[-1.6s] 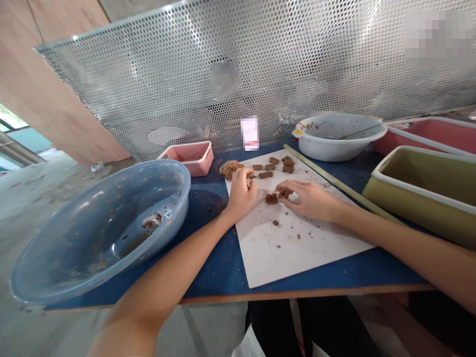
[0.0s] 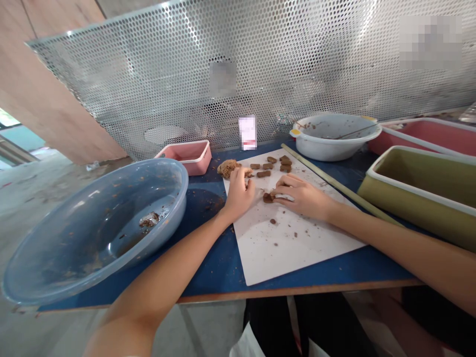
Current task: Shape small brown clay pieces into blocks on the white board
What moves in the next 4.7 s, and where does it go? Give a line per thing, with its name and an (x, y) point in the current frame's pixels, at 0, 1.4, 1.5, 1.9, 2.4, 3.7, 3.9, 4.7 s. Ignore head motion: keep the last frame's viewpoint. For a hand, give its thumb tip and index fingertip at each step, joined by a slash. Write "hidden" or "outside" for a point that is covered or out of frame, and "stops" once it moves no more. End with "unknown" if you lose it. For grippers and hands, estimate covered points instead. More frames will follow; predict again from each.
left hand: (249, 181)/(253, 174) (248, 181)/(252, 174) (248, 181)/(252, 174) (255, 193)/(266, 203) (257, 194)/(270, 202) (262, 194)/(275, 198) (258, 192)/(270, 198) (260, 195)/(271, 203)
right hand: (275, 198)/(272, 199) (275, 199)/(272, 199) (274, 200)/(272, 197) (282, 196)/(281, 202) stops

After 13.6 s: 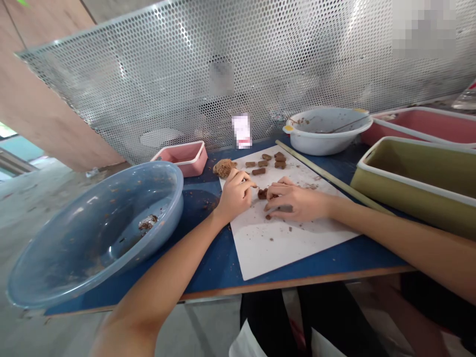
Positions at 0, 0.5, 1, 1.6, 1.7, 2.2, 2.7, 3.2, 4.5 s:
tiny brown clay bit: (268, 217) (268, 216) (269, 202) (267, 191) (268, 190) (274, 186) (273, 185) (272, 182) (279, 189)
left hand: (245, 185)/(256, 189) (235, 180)/(245, 179) (242, 181)/(244, 175) (268, 182)/(266, 189) (272, 183)/(269, 193) (280, 189)/(274, 190) (278, 184)/(271, 192) (274, 178)/(265, 195) (241, 173)/(250, 177)
right hand: (270, 214)/(269, 215) (270, 218)/(267, 219) (268, 208)/(271, 208) (268, 193)/(270, 192) (268, 194)/(271, 192) (271, 189)/(276, 190) (269, 187)/(271, 189) (270, 184)/(267, 188) (272, 181)/(276, 189)

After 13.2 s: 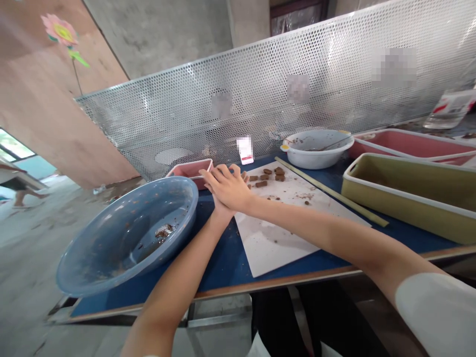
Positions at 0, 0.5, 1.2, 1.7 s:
right hand: (205, 190)/(193, 170) (215, 184)/(199, 170) (214, 167)/(205, 155) (215, 166)/(208, 156)

